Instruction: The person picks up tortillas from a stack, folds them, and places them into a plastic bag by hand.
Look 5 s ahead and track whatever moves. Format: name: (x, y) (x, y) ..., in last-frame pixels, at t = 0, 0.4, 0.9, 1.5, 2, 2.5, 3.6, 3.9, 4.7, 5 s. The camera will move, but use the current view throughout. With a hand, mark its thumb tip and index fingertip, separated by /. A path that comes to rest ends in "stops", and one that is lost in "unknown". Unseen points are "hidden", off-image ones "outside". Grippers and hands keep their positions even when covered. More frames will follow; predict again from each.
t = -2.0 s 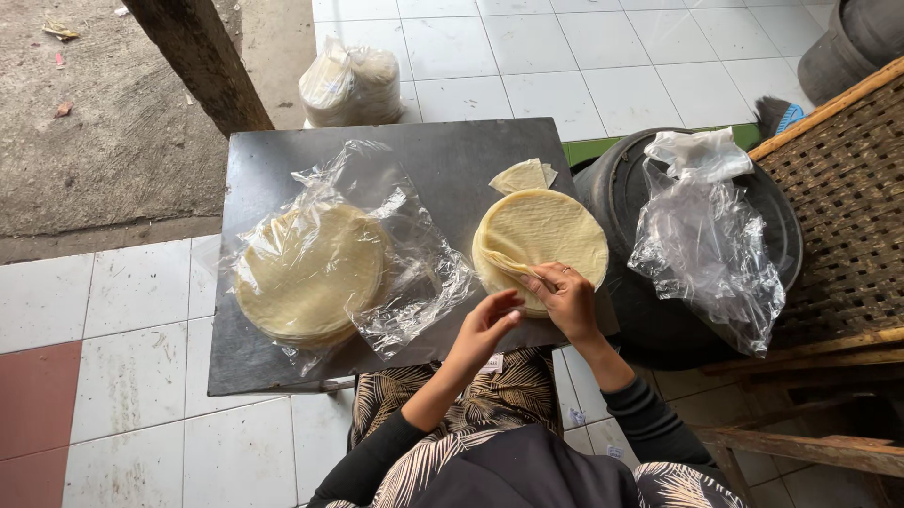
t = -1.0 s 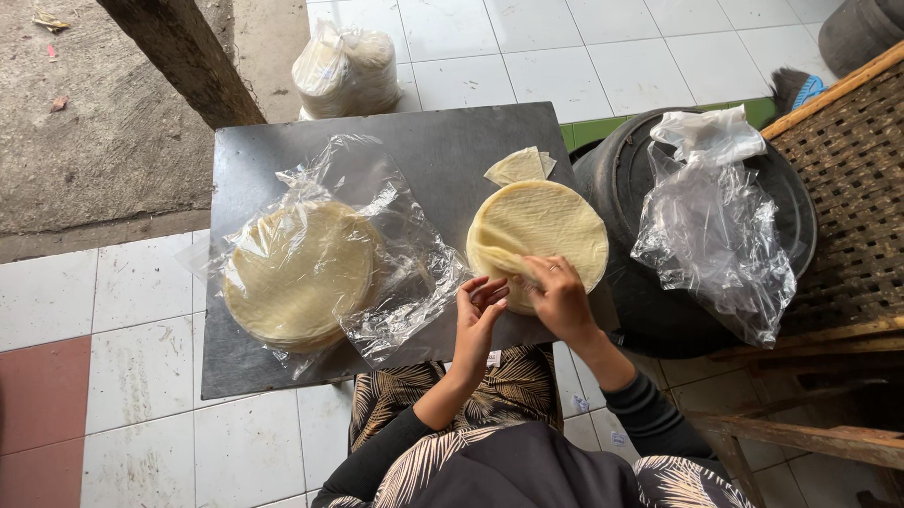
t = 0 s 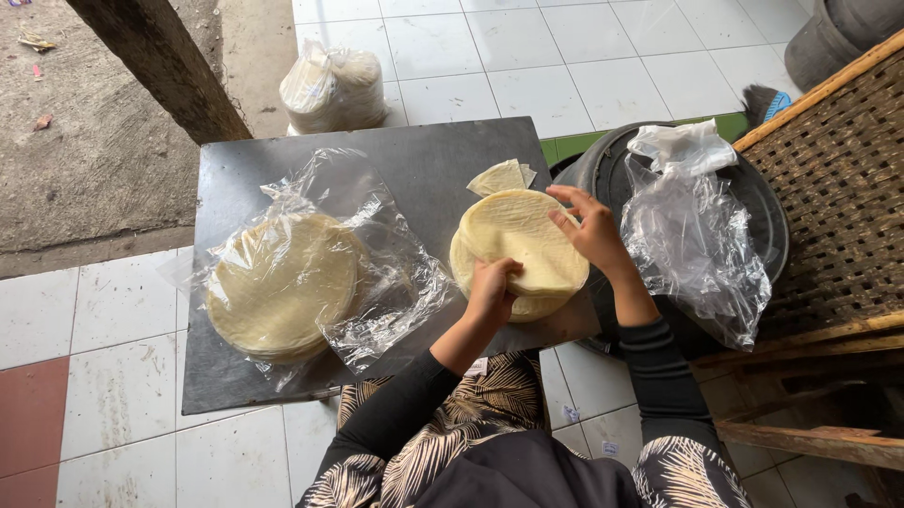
batch of round tortillas: (524, 243) (555, 211) (530, 278) (521, 274) (533, 268) (541, 266) (441, 329) (422, 266) (303, 273) (297, 261)
clear plastic bag: (376, 262) (376, 262) (376, 262) (376, 262) (376, 262) (376, 262) (374, 247) (415, 242) (330, 278) (336, 265)
left hand: (518, 259)/(506, 242) (541, 215)/(538, 202) (492, 279)/(497, 265) (484, 278)/(480, 262) (496, 280)/(501, 262) (536, 304)/(529, 273) (458, 307)/(458, 281) (481, 336)/(491, 310) (457, 407)/(419, 357) (394, 361)/(333, 341)
right hand: (551, 212)/(551, 190) (622, 214)/(593, 214) (578, 251)/(556, 247) (557, 274)/(562, 243) (521, 279)/(537, 252) (543, 268)/(557, 244) (467, 323)/(453, 309) (464, 284)/(448, 271) (336, 307)/(343, 278) (327, 293)/(330, 260)

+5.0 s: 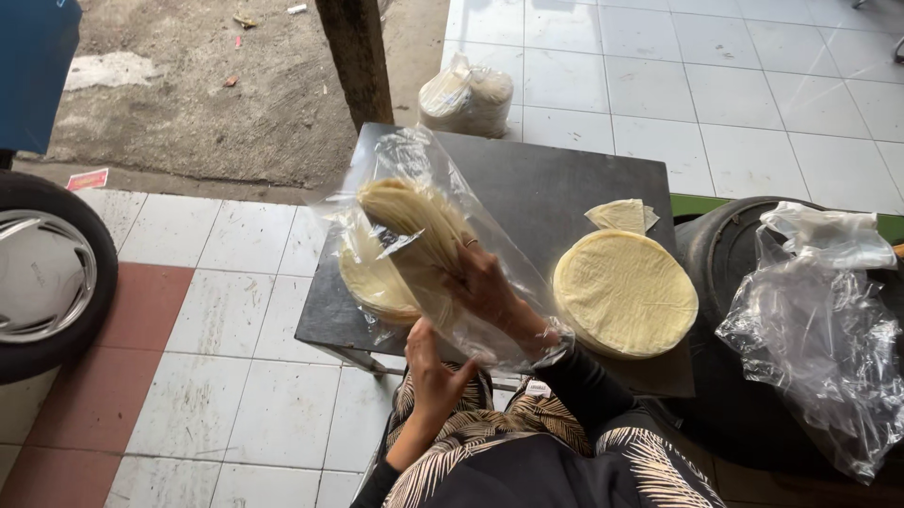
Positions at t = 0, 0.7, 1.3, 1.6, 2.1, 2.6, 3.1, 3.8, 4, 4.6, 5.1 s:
batch of round tortillas: (420, 240) (417, 232) (405, 227) (401, 247) (405, 246) (408, 258) (405, 247) (409, 250) (407, 245) (409, 235) (407, 246)
clear plastic bag: (445, 254) (439, 242) (436, 261) (426, 274) (425, 271) (420, 264) (423, 258) (420, 260) (419, 254) (413, 241) (416, 247)
left hand: (475, 355)/(427, 319) (463, 334)/(469, 336) (382, 325)/(431, 327) (357, 289)/(372, 296) (361, 279)/(374, 290) (350, 278)/(365, 293) (355, 272)/(367, 287) (348, 277)/(367, 290) (347, 282)/(362, 290) (454, 300)/(445, 278) (452, 302)/(446, 283)
right hand: (436, 275)/(446, 247) (437, 268)/(450, 245) (418, 261)/(428, 251) (409, 273)/(404, 261) (422, 273)/(406, 257) (447, 243)/(440, 227) (446, 234)/(442, 223) (425, 260)/(417, 253) (416, 257)/(406, 243) (395, 291)/(376, 270) (399, 253)/(396, 226)

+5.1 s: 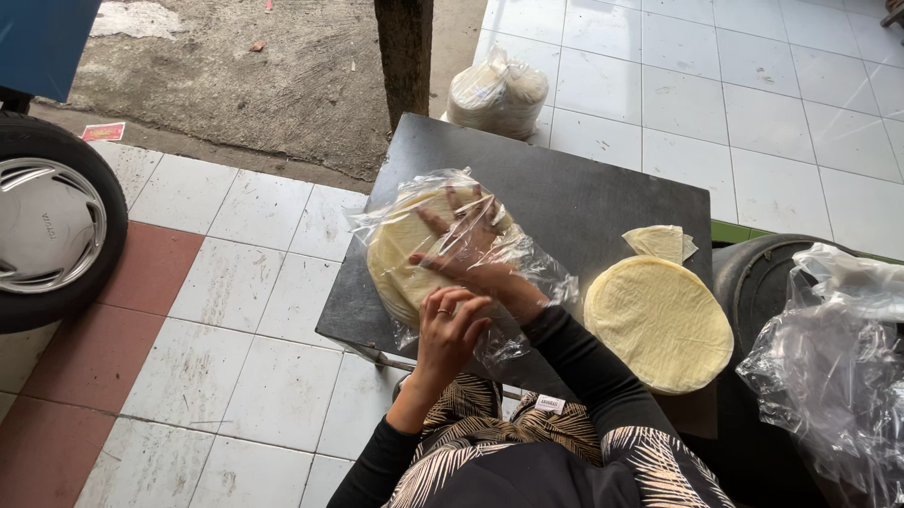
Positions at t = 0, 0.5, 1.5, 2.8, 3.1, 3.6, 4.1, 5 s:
clear plastic bag: (459, 261) (463, 273) (441, 254) (432, 258) stops
left hand: (484, 318)/(481, 298) (425, 335)/(441, 349) (399, 308)/(411, 311) (538, 359)/(536, 342) (616, 398)/(640, 355) (613, 357)/(629, 347) (619, 364)/(628, 336) (590, 307)/(630, 331)
right hand: (431, 257)/(431, 229) (555, 355)/(543, 331) (512, 248)/(509, 252) (685, 360)/(692, 352) (746, 368)/(748, 364) (640, 382)/(660, 352) (645, 381)/(646, 352) (686, 367)/(677, 333)

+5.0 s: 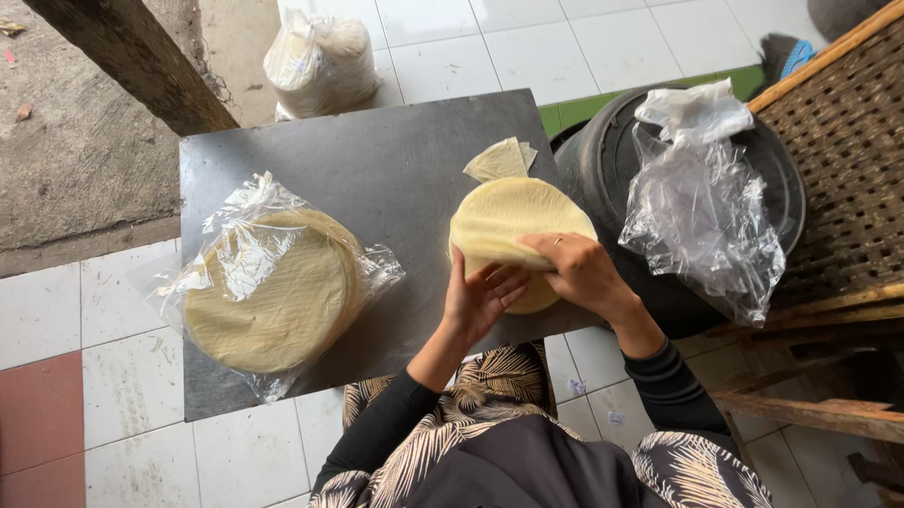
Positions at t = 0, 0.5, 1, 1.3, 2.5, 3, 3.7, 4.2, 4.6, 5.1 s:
batch of round tortillas: (520, 229) (529, 266) (529, 282) (558, 304) (725, 340) (685, 297) (743, 375) (718, 339) (705, 300) (719, 343)
clear plastic bag: (702, 226) (702, 226) (702, 226) (702, 226) (702, 226) (730, 198) (716, 219) (720, 211) (738, 206) (715, 202)
left hand: (452, 251)/(502, 253) (485, 251)/(494, 249) (483, 291)/(505, 268) (513, 271)/(533, 266) (635, 195)/(647, 180) (669, 186)/(693, 165) (653, 235)/(677, 226) (674, 224)/(666, 219) (698, 233)/(709, 226) (648, 249)/(642, 228)
right hand: (549, 268)/(526, 242) (560, 312)/(530, 287) (555, 287)/(559, 273) (584, 312)/(583, 294) (714, 339)/(707, 326) (685, 299)/(678, 286) (734, 372)/(727, 352) (716, 338)/(707, 320) (724, 304)/(716, 288) (722, 337)/(709, 314)

